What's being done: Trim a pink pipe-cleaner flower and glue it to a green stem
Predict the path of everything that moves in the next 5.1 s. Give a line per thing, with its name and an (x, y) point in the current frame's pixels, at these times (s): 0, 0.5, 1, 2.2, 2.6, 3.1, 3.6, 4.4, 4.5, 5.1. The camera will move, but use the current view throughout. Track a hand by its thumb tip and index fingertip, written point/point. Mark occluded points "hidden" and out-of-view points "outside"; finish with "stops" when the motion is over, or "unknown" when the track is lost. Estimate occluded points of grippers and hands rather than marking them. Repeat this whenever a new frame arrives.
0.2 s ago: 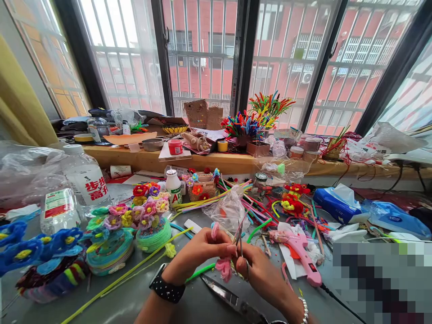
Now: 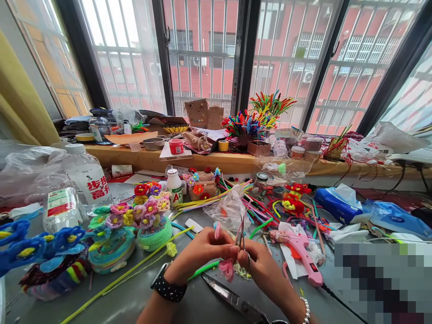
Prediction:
pink pipe-cleaner flower: (227, 268) hidden hidden (233, 262) (232, 268) (231, 268) (239, 263) (236, 252) hidden hidden
small scissors with light blue handles: (242, 241) (246, 237) (245, 236) (246, 234) (251, 239) (252, 236) (256, 230) (246, 242) stops
left hand: (239, 247)/(234, 256) (223, 233)/(224, 237) (224, 231)/(226, 235) (243, 244)/(240, 254) (245, 249)/(243, 260) (244, 249)/(242, 259) (244, 250)/(243, 258) (243, 241)/(235, 250) stops
right hand: (240, 250)/(234, 268) (237, 238)/(235, 259) (238, 239)/(236, 261) (242, 246)/(245, 269) (249, 252)/(243, 262) (249, 246)/(249, 263) (251, 235)/(254, 257) (238, 253)/(240, 259) (230, 257)/(240, 262) (235, 245)/(251, 269)

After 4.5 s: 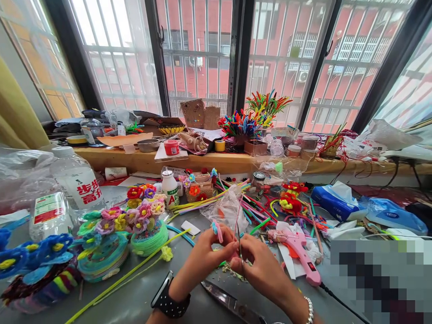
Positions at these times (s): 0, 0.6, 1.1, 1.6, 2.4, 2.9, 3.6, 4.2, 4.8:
pink pipe-cleaner flower: hidden hidden hidden hidden (224, 212) (212, 210) (224, 195) (238, 200) (235, 198)
small scissors with light blue handles: (240, 245) (241, 242) (243, 241) (253, 233) (247, 241) (232, 255) (248, 239) (239, 257) (239, 245)
left hand: (240, 242)/(231, 251) (239, 241)/(234, 251) (241, 245)/(237, 255) (234, 235)/(234, 234) (227, 225)/(221, 220) (214, 218)/(214, 215) (234, 231)/(234, 233) (236, 240)/(233, 249) (238, 236)/(234, 245)
right hand: (226, 260)/(237, 264) (232, 247)/(249, 271) (230, 249)/(250, 268) (244, 233)/(247, 261) (230, 250)/(231, 262) (220, 268)/(224, 281) (235, 243)/(233, 259) (238, 271)/(235, 281) (234, 257)/(242, 280)

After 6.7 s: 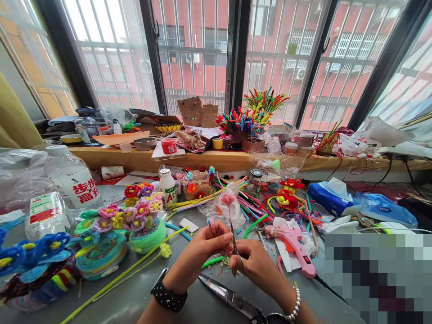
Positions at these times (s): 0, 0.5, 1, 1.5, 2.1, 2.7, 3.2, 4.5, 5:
pink pipe-cleaner flower: (229, 199) (231, 196) (233, 200) (240, 193) (242, 191) (221, 195) (223, 197) (225, 194) (236, 194)
left hand: (235, 234)/(228, 242) (233, 232)/(226, 239) (238, 237)/(230, 243) (235, 237)/(231, 247) (234, 238)/(230, 248) (235, 241)/(229, 247) (234, 242)/(226, 247) (233, 246)/(225, 249) (234, 237)/(229, 243)
right hand: (230, 258)/(236, 276) (237, 254)/(228, 277) (231, 248)/(238, 275) (239, 249)/(231, 273) (232, 259)/(236, 278) (224, 261)/(237, 282) (224, 272)/(241, 281) (223, 262)/(242, 277) (228, 261)/(241, 276)

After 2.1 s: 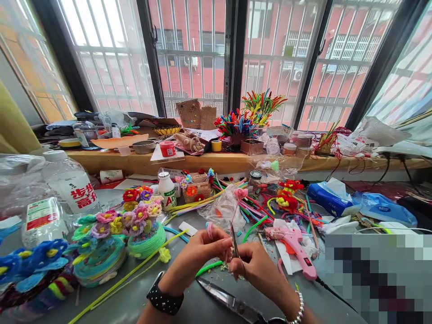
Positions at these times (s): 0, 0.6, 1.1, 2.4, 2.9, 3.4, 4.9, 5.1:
pink pipe-cleaner flower: (241, 193) (220, 198) (222, 200) (224, 196) (235, 196) (241, 202) (238, 207) (230, 204)
right hand: (232, 263)/(236, 282) (224, 265)/(238, 286) (224, 276)/(242, 284) (223, 266)/(243, 280) (228, 265)/(241, 280) (233, 266)/(246, 276) (231, 266)/(248, 272) (227, 260)/(242, 275)

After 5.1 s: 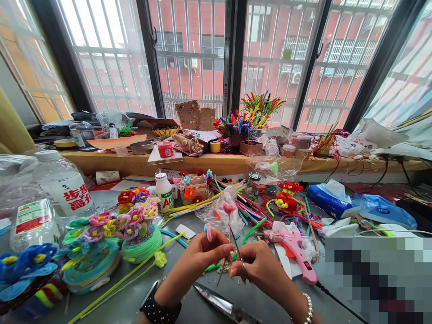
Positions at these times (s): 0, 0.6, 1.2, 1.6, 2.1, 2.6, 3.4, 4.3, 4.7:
pink pipe-cleaner flower: (229, 207) hidden hidden hidden (233, 213) (231, 226) (196, 191) (204, 192) (204, 194)
small scissors with light blue handles: (238, 249) (238, 243) (237, 245) (237, 243) (239, 242) (245, 239) (244, 237) (222, 223) (222, 222)
left hand: (236, 248)/(229, 254) (219, 237)/(221, 240) (219, 237)/(221, 239) (221, 236)/(224, 235) (225, 241)/(230, 244) (221, 236)/(226, 233) (206, 215)/(205, 225) (224, 237)/(204, 232) (225, 235)/(206, 231)
right hand: (225, 265)/(240, 281) (224, 253)/(242, 276) (224, 254)/(244, 274) (224, 254)/(245, 276) (227, 249)/(249, 271) (233, 241)/(249, 264) (226, 246)/(229, 257) (252, 227)/(248, 236) (286, 250)/(296, 248)

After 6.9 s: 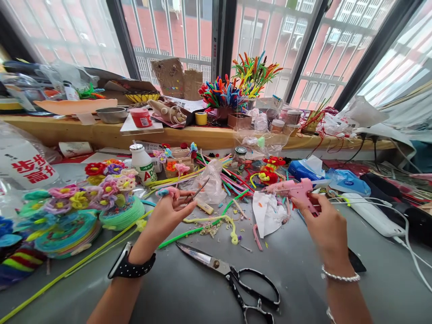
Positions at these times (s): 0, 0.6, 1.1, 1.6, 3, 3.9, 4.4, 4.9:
pink pipe-cleaner flower: (182, 168) (174, 182) (121, 185) (138, 209) (177, 206) hidden hidden hidden
small scissors with light blue handles: (195, 194) (171, 214) stops
pink hot glue gun: (297, 191) (282, 218) (284, 225) (277, 230) (287, 228) stops
long yellow-green pipe cleaner: (82, 264) (82, 264) (82, 264) (52, 284) outside (187, 296) stops
left hand: (199, 201)/(182, 201) (172, 215)/(168, 210) (142, 203)/(135, 201) (104, 244)/(104, 242) (176, 272)/(171, 266) (217, 232)/(197, 233) (219, 232)/(207, 239) (219, 232)/(210, 237)
right hand: (297, 200)/(305, 197) (287, 216)/(291, 232) (288, 213)/(297, 230) (270, 218)/(271, 228) (210, 241)/(210, 244) (222, 221)/(217, 224) (222, 216)/(226, 231) (218, 228)/(219, 237)

